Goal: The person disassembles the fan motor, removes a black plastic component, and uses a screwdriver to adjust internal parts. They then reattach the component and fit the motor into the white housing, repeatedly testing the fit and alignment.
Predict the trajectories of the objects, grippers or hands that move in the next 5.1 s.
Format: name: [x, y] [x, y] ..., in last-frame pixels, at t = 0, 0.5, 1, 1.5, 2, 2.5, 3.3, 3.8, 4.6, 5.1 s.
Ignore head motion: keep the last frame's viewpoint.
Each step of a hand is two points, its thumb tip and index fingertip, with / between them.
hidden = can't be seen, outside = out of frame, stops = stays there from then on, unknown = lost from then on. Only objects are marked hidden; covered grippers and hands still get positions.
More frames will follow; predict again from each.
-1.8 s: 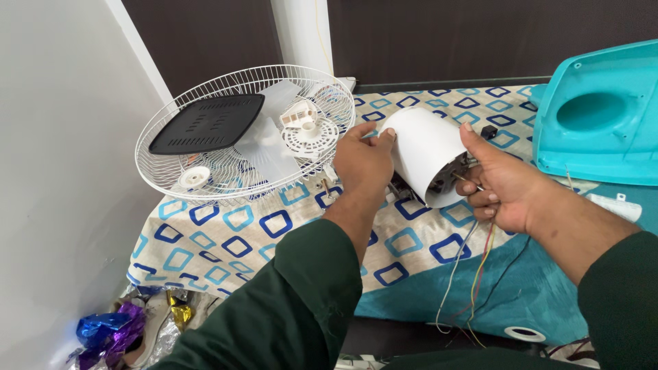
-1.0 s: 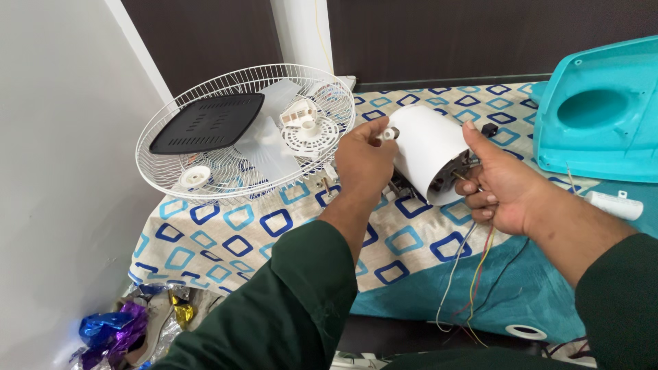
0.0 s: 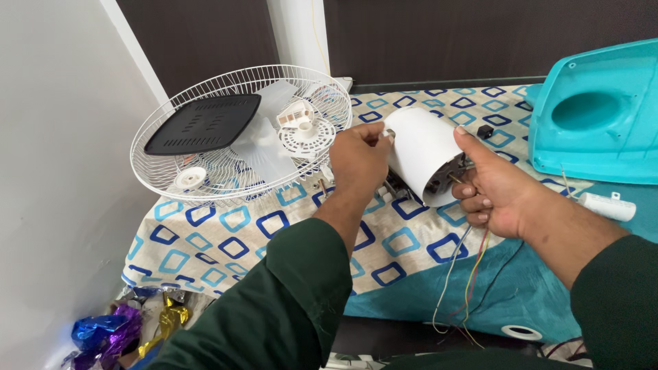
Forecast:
white plastic motor housing: [423, 152] [420, 152] [425, 154] [432, 149] [434, 145] [423, 155] [436, 153] [446, 144] [446, 117] [457, 95]
grey metal fan motor with wires: [444, 177] [441, 177] [448, 180] [442, 171] [440, 165] [430, 179] [448, 171] [455, 164] [470, 135] [470, 124]
small white oscillation knob: [387, 133] [379, 131] [373, 140] [388, 114] [390, 108] [381, 124] [392, 127] [402, 106] hidden hidden
left hand: [390, 137]/[385, 128] [384, 132]/[377, 127] [387, 134]/[378, 124] [397, 129]/[376, 96] [393, 115]/[376, 87] [370, 115]/[369, 112] [379, 119]/[382, 117] [405, 107]/[399, 88] [478, 133]/[462, 158] [445, 115]/[480, 131]
right hand: [461, 128]/[455, 180] [458, 131]/[466, 176] [465, 132]/[475, 175] [461, 147]/[466, 174] [448, 182]/[465, 178] [435, 186]/[442, 187] [453, 178]/[466, 182] [459, 170]/[473, 175] [466, 157]/[464, 160] [467, 156]/[506, 124]

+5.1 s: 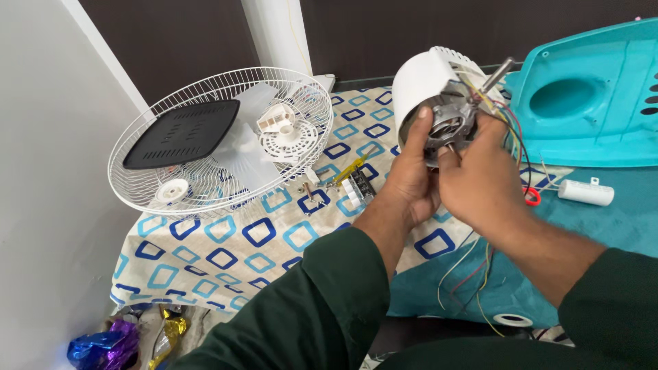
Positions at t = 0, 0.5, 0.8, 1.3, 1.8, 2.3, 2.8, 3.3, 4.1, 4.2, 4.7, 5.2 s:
white plastic motor housing: [432, 92] [416, 109] [415, 110] [421, 113] [429, 116] [436, 109] [410, 117] [422, 100] [433, 99] [433, 97] [434, 93] [422, 85]
grey metal fan motor with wires: [446, 121] [427, 140] [425, 141] [429, 144] [441, 148] [451, 146] [430, 147] [438, 144] [442, 129] [443, 128] [443, 140] [445, 135]
left hand: [421, 113]/[457, 127] [401, 131]/[448, 146] [397, 131]/[438, 135] [395, 127]/[445, 138] [415, 128]/[452, 144] [450, 136]/[451, 148] [444, 147]/[407, 172] [461, 145]/[387, 132] [449, 118]/[372, 102] [451, 115]/[371, 102] [434, 96]/[415, 130] [429, 84]/[406, 117]
right hand: [445, 153]/[482, 119] [423, 193]/[444, 160] [447, 191]/[446, 175] [459, 90]/[447, 86] [463, 87]/[443, 85] [470, 160]/[470, 105] [449, 118]/[458, 140] [464, 125]/[448, 132] [463, 126]/[419, 140] [466, 127]/[417, 140] [479, 133]/[428, 137] [503, 124]/[433, 145]

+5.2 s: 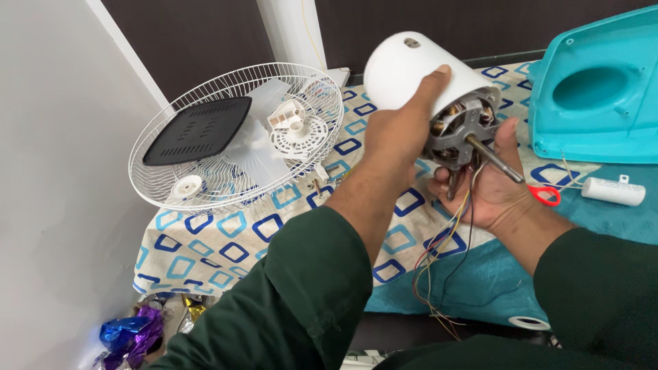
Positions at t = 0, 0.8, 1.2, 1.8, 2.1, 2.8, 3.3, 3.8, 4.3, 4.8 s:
white plastic motor housing: [423, 76] [373, 69] [406, 91] [407, 109] stops
grey metal fan motor with wires: [459, 127] [465, 132] [491, 111] [445, 154] [442, 169] [449, 181] [448, 178] [443, 181] [446, 176] [449, 176]
left hand: [440, 73]/[419, 109] [376, 50]/[361, 77] [406, 75]/[424, 113] [406, 96]/[383, 101] [403, 123]/[403, 128] [413, 144]/[412, 156] [416, 142]/[410, 150] [407, 143]/[405, 154] [391, 131]/[377, 127] [399, 135]/[386, 122]
right hand: [521, 116]/[446, 137] [524, 124]/[455, 142] [557, 110]/[483, 117] [457, 176]/[463, 115] [444, 199]/[451, 128] [447, 207]/[461, 145] [446, 197]/[462, 151] [425, 179]/[457, 150] [437, 181]/[457, 146] [441, 185]/[457, 148]

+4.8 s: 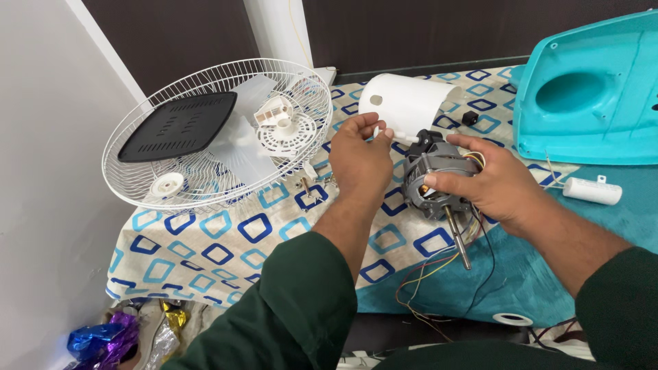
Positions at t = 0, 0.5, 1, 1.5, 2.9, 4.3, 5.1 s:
small white oscillation knob: [378, 132] [391, 136] [397, 138] [386, 139] [395, 140] [390, 144] [394, 148]
left hand: [389, 132]/[375, 119] [399, 140]/[380, 111] [399, 133]/[392, 129] [398, 135]/[381, 122] [386, 135]/[368, 122] [382, 133]/[368, 123] [383, 170]/[383, 148]

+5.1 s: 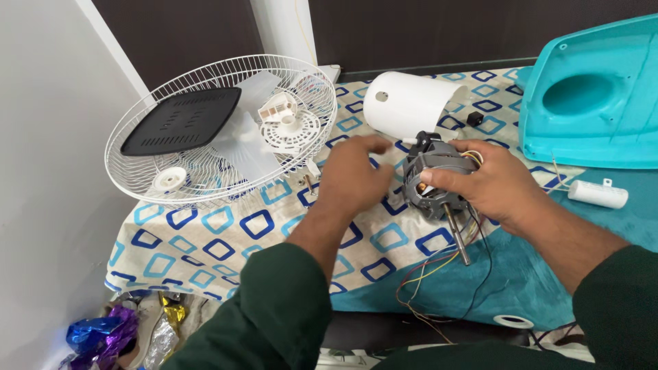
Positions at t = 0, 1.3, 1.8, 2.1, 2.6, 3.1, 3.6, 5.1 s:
white plastic motor housing: [411, 104] [411, 104] [424, 91] [416, 92] [399, 76] [426, 102] [417, 109] [421, 113]
grey metal fan motor with wires: [436, 173] [439, 168] [443, 173] [442, 172] [443, 143] [452, 144] [444, 146] [449, 156]
small white oscillation knob: [398, 146] [378, 147] hidden hidden hidden hidden hidden hidden
left hand: [387, 168]/[387, 147] [354, 123]/[371, 127] [452, 110]/[392, 83] [402, 105]/[391, 104] [369, 99]/[358, 75] [413, 130]/[402, 102] [414, 143]/[388, 118] [438, 142]/[375, 127]
right hand: [424, 178]/[443, 153] [432, 175]/[462, 148] [441, 179]/[442, 148] [439, 179]/[442, 144] [447, 145]/[443, 123] [444, 147]/[468, 137] [430, 163]/[487, 134] [488, 158]/[497, 121]

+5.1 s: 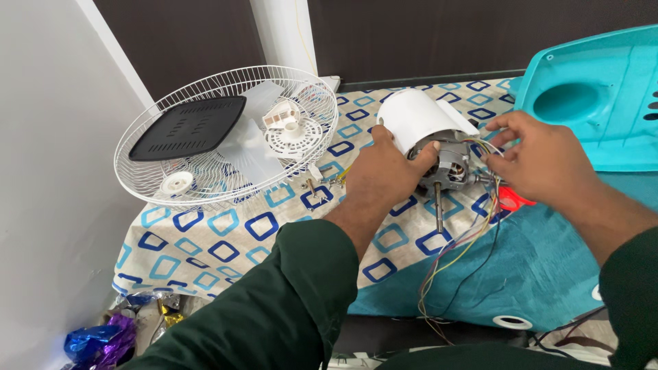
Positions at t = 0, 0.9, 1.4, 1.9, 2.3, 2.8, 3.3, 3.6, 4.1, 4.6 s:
white plastic motor housing: [419, 120] [424, 114] [429, 117] [443, 129] [445, 131] [444, 128] [443, 124] [431, 121] [432, 125] [433, 133]
grey metal fan motor with wires: [446, 161] [447, 156] [449, 157] [458, 165] [454, 177] [462, 182] [456, 174] [452, 169] [452, 172] [450, 181]
left hand: [436, 148]/[375, 134] [436, 127]/[378, 137] [434, 107]/[398, 132] [455, 122]/[415, 155] [441, 112]/[408, 155] [465, 149]/[394, 136] [466, 148]/[393, 132] [447, 130]/[377, 131] [449, 135]/[382, 135] [450, 145]/[387, 150]
right hand: [485, 163]/[492, 128] [433, 183]/[427, 189] [447, 184]/[438, 194] [456, 178]/[440, 188] [468, 128]/[450, 191] [513, 114]/[444, 169] [511, 130]/[447, 172] [489, 134]/[453, 190] [497, 128]/[458, 195] [471, 130]/[455, 195]

